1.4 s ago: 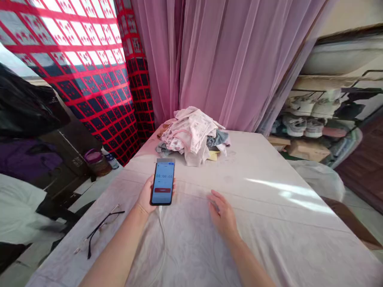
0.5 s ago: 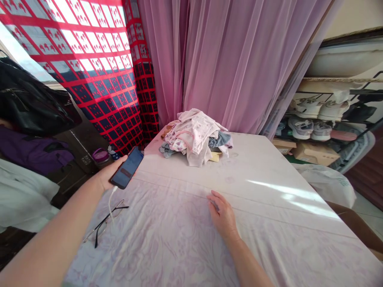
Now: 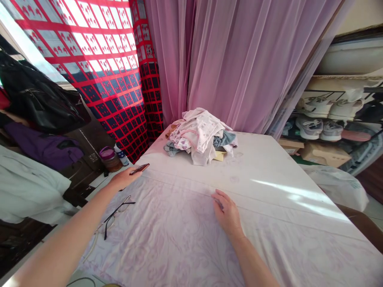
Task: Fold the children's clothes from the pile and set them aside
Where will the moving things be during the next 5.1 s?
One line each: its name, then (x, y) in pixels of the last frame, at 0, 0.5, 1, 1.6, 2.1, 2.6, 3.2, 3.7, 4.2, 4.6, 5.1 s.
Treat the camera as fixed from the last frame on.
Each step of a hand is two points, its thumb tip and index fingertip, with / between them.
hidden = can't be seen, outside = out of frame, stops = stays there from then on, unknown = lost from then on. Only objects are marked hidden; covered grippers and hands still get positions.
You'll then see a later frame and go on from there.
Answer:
red smartphone: (138, 170) (140, 177) (138, 180) (137, 180) (141, 175) stops
pale pink printed child's shirt: (202, 128) (202, 128) (202, 128) (202, 128) (202, 128) (202, 128) (202, 128) (198, 120) (216, 132) (239, 138) (251, 172)
white charging cable: (113, 208) (108, 212) (102, 216) (102, 216) (102, 216) (102, 216) hidden hidden hidden hidden hidden
left hand: (142, 172)/(138, 171) (147, 177)/(140, 173) (153, 175)/(149, 168) (153, 177)/(150, 169) (152, 172)/(149, 166) (156, 172)/(153, 165) (174, 179)/(176, 174) (176, 174)/(172, 163) (194, 158)/(185, 141) (207, 170)/(197, 150) (198, 131)/(195, 130)
right hand: (215, 202)/(210, 197) (215, 202)/(210, 197) (215, 203)/(209, 198) (214, 203)/(209, 198) (215, 203)/(209, 198) (213, 199)/(207, 194) (197, 158)/(195, 149) (229, 110)/(229, 109) (282, 105)/(284, 105) (328, 99)/(325, 107) outside

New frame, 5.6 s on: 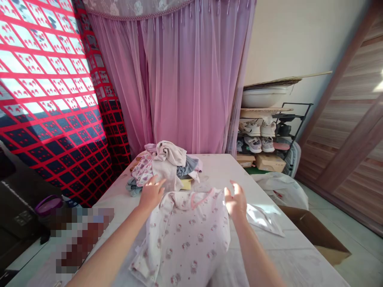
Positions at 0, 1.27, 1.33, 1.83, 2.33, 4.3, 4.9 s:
pale pink printed child's shirt: (191, 235) (190, 235) (188, 237) (187, 239) (176, 243) (178, 233) (181, 226)
left hand: (161, 189)/(165, 181) (164, 187)/(163, 179) (163, 193)/(161, 185) (163, 213)/(159, 208) (136, 193)/(127, 187) (148, 216)/(147, 200) (156, 200)/(150, 206)
right hand: (227, 187)/(228, 182) (218, 202)/(216, 201) (218, 202)/(216, 200) (222, 219)/(226, 212) (210, 219)/(212, 208) unknown

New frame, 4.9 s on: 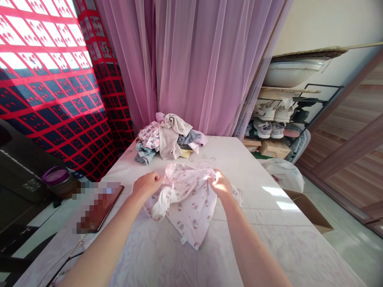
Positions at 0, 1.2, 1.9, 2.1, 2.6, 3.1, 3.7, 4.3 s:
pale pink printed child's shirt: (189, 201) (179, 177) (178, 195) (178, 199) (179, 201) (183, 195) (179, 193) (176, 191)
left hand: (165, 177)/(159, 183) (165, 204)/(163, 186) (149, 209)/(146, 221) (151, 194)/(149, 196) (155, 163)/(152, 160) (161, 179)/(161, 169) (155, 207)/(150, 192) (126, 204)/(131, 197)
right hand: (210, 176)/(212, 171) (202, 202)/(199, 196) (207, 224)/(204, 231) (209, 199)/(209, 206) (205, 168)/(206, 165) (207, 171)/(207, 165) (182, 218)/(180, 212) (185, 216)/(180, 215)

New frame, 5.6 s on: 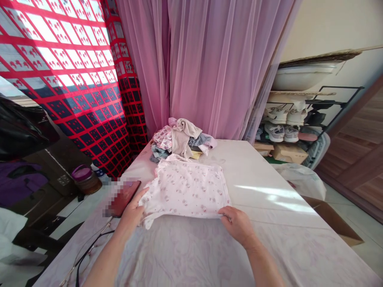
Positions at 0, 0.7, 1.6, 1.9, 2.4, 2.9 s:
pale pink printed child's shirt: (189, 190) (190, 197) (191, 193) (191, 193) (196, 195) (195, 194)
left hand: (144, 210)/(146, 189) (167, 177)/(170, 175) (177, 172)/(174, 165) (177, 171)/(173, 165) (179, 174)/(175, 169) (179, 175)/(174, 169)
right hand: (225, 217)/(217, 217) (223, 171)/(223, 168) (197, 175)/(197, 167) (209, 178)/(211, 172) (222, 173)/(219, 174) (219, 172)/(220, 174)

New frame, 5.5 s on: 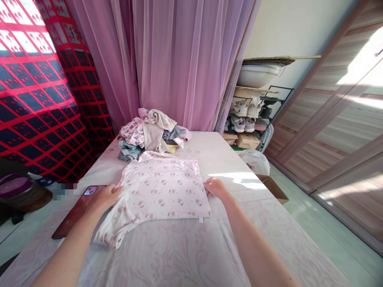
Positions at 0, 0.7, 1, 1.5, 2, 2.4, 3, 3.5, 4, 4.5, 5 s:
pale pink printed child's shirt: (163, 190) (162, 190) (162, 189) (165, 188) (164, 190) (163, 191) (164, 194) (164, 199) (168, 187) (164, 182) (164, 182)
right hand: (206, 186)/(205, 190) (200, 184)/(199, 190) (195, 187)/(197, 187) (204, 187)/(205, 186) (205, 195)/(205, 202) (208, 193)/(207, 200) (206, 202)/(208, 205) (193, 162)/(195, 162) (193, 157)/(194, 153) (181, 188)/(181, 178) (195, 207)/(191, 204)

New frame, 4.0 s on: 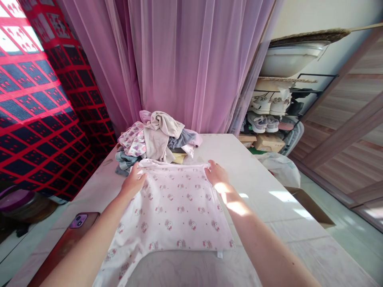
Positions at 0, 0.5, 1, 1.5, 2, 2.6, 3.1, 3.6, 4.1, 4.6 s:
pale pink printed child's shirt: (175, 209) (171, 202) (171, 202) (172, 202) (171, 203) (172, 203) stops
left hand: (147, 177)/(143, 166) (147, 214)/(148, 198) (113, 238)/(110, 228) (111, 224)/(116, 214) (114, 216)/(113, 214) (130, 205)/(134, 197) (147, 195)/(144, 186) (149, 188)/(145, 178) (125, 212)/(127, 201) (110, 222)/(119, 213)
right hand: (206, 169)/(207, 163) (192, 214)/(192, 198) (212, 243)/(206, 236) (212, 239)/(206, 234) (213, 239)/(207, 234) (214, 241)/(208, 237) (216, 243)/(213, 244) (217, 242)/(213, 245) (197, 248)/(190, 242) (142, 227)/(138, 231)

